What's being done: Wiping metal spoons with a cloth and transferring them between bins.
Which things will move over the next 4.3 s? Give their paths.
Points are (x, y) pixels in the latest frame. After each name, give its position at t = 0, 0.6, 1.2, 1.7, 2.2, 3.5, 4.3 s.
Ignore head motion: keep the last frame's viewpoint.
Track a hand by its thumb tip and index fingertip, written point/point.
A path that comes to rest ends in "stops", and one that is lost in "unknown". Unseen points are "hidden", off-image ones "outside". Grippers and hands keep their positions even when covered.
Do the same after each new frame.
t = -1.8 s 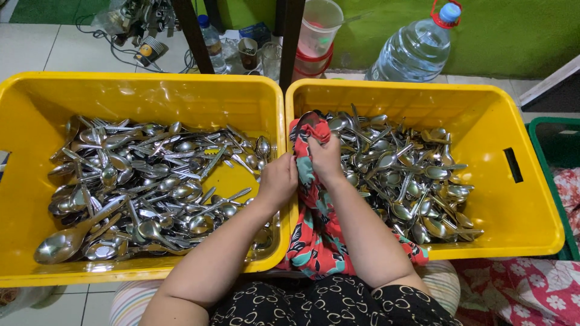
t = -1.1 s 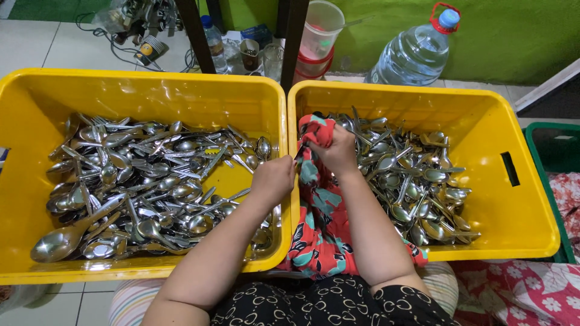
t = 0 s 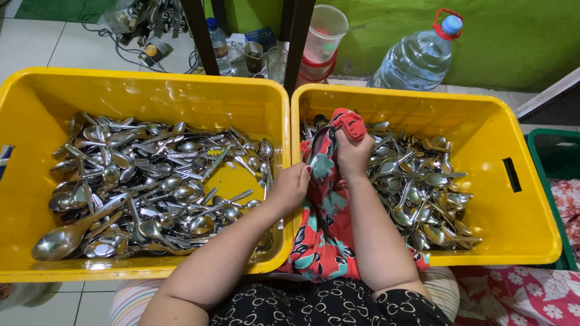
red floral cloth: (326, 208) (327, 213) (325, 215) (327, 210) (319, 223) (328, 210) (325, 217)
metal spoon: (313, 156) (311, 158) (307, 156) (304, 149) (302, 142) (308, 155) (315, 147)
left hand: (310, 170)/(308, 182) (306, 162)/(301, 179) (302, 158)/(306, 182) (308, 166)/(303, 189) (299, 163)/(307, 177) (306, 174)/(312, 183) (303, 170)/(312, 177)
right hand: (336, 132)/(338, 130) (311, 143)/(322, 140) (305, 151)/(325, 132) (338, 133)/(338, 145) (311, 147)/(306, 142) (324, 142)/(326, 130) (313, 155)/(316, 142)

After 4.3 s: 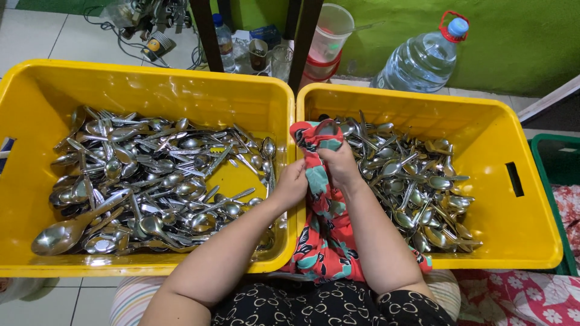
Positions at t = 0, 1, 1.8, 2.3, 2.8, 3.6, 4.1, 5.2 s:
metal spoon: (317, 145) (306, 140) (324, 130) (315, 141) (300, 156) (316, 141) (320, 160) (317, 159)
left hand: (305, 168)/(313, 176) (304, 165)/(309, 174) (322, 170)/(316, 144) (308, 160)/(298, 167) (289, 142)/(288, 140) (305, 165)/(307, 168) (316, 175)/(314, 181) (308, 170)/(314, 173)
right hand: (315, 153)/(319, 140) (307, 146)/(309, 153) (329, 147)/(327, 145) (320, 149)/(317, 148) (303, 171)/(305, 168) (313, 153)/(317, 153) (345, 134)/(350, 139) (317, 156)/(317, 144)

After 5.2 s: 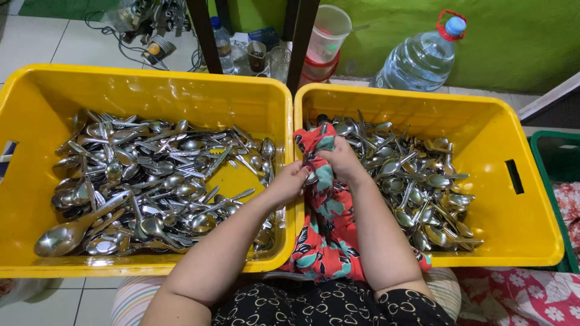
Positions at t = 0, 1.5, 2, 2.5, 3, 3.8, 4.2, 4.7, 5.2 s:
red floral cloth: (330, 213) (328, 209) (324, 214) (322, 218) (330, 208) (322, 218) (331, 197) (356, 171) (347, 180)
metal spoon: (315, 158) (313, 159) (308, 157) (306, 137) (315, 165) (312, 134) (344, 122) hidden hidden
left hand: (307, 170)/(313, 172) (308, 174)/(311, 179) (307, 172)/(306, 175) (297, 160)/(297, 164) (312, 176)/(309, 180) (294, 153)/(294, 161) (293, 149)/(294, 152) (320, 173)/(302, 130) (293, 149)/(293, 143)
right hand: (316, 156)/(316, 144) (329, 138)/(333, 132) (319, 142)/(318, 147) (307, 153)/(308, 159) (339, 135)/(341, 140) (306, 157)/(309, 157) (382, 115)/(364, 122) (392, 125)/(375, 123) (405, 142)/(394, 126)

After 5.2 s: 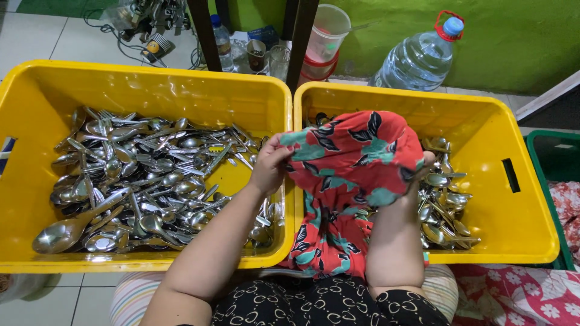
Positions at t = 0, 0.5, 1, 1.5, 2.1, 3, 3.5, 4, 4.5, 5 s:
red floral cloth: (346, 179) (346, 183) (336, 180) (317, 195) (309, 201) (338, 183) (299, 190) (299, 187) (293, 186) (337, 176)
left hand: (293, 147)/(292, 141) (292, 156)/(302, 147) (264, 128)/(268, 123) (267, 136)/(269, 146) (235, 117)/(264, 115) (259, 129)/(262, 126) (216, 112)/(223, 109) (219, 110)/(225, 103) (231, 120)/(220, 71) (250, 102)/(246, 85)
right hand: (404, 141)/(393, 125) (403, 148)/(395, 119) (399, 134)/(403, 119) (310, 162)/(308, 166) (284, 190)/(300, 141) (421, 117)/(416, 111) (338, 247)/(321, 230) (321, 216)/(329, 190) (312, 206)/(308, 202) (439, 137)/(441, 131)

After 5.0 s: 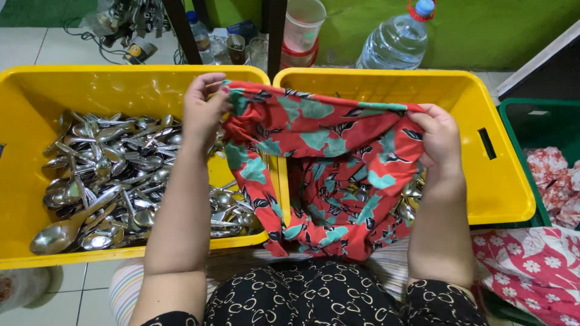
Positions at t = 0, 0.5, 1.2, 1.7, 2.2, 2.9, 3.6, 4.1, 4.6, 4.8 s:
red floral cloth: (319, 158) (306, 170) (341, 166) (357, 169) (359, 166) (325, 168) (304, 182) (351, 161) (313, 190) (311, 184)
left hand: (229, 92)/(224, 76) (271, 89)/(279, 113) (245, 88)/(259, 95) (342, 158)/(315, 118) (344, 195)/(352, 169) (239, 98)/(245, 87) (234, 93)/(241, 96) (273, 110)/(268, 104) (313, 158)/(292, 113) (271, 161)/(278, 133)
right hand: (412, 114)/(414, 108) (353, 133)/(346, 116) (429, 105)/(427, 110) (448, 103)/(429, 97) (455, 72)/(435, 64) (427, 137)/(425, 97) (367, 140)/(354, 138) (335, 134)/(325, 123) (288, 158)/(293, 130) (305, 145)/(302, 128)

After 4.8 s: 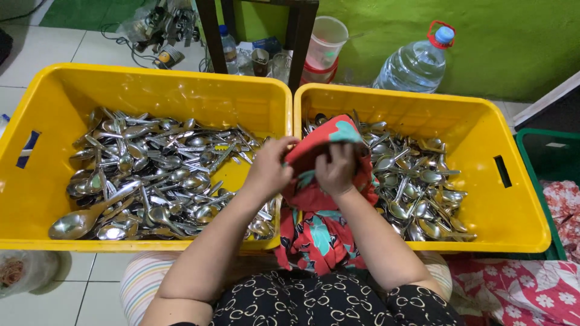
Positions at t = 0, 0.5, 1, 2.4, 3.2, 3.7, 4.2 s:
red floral cloth: (324, 195) (348, 155) (327, 173) (319, 175) (315, 188) (321, 184) (319, 176)
metal spoon: hidden hidden (267, 156) (270, 159) (270, 163) (271, 161) (278, 131)
left hand: (288, 168)/(297, 141) (293, 153)/(301, 127) (308, 202)/(322, 174) (267, 167)/(262, 163) (277, 186)/(271, 185) (273, 175)/(264, 176) (281, 143)/(285, 141)
right hand: (322, 156)/(320, 139) (375, 109)/(396, 92) (353, 113)/(360, 106) (308, 148)/(299, 137) (305, 147)/(305, 134) (303, 138)/(309, 134) (335, 125)/(334, 124)

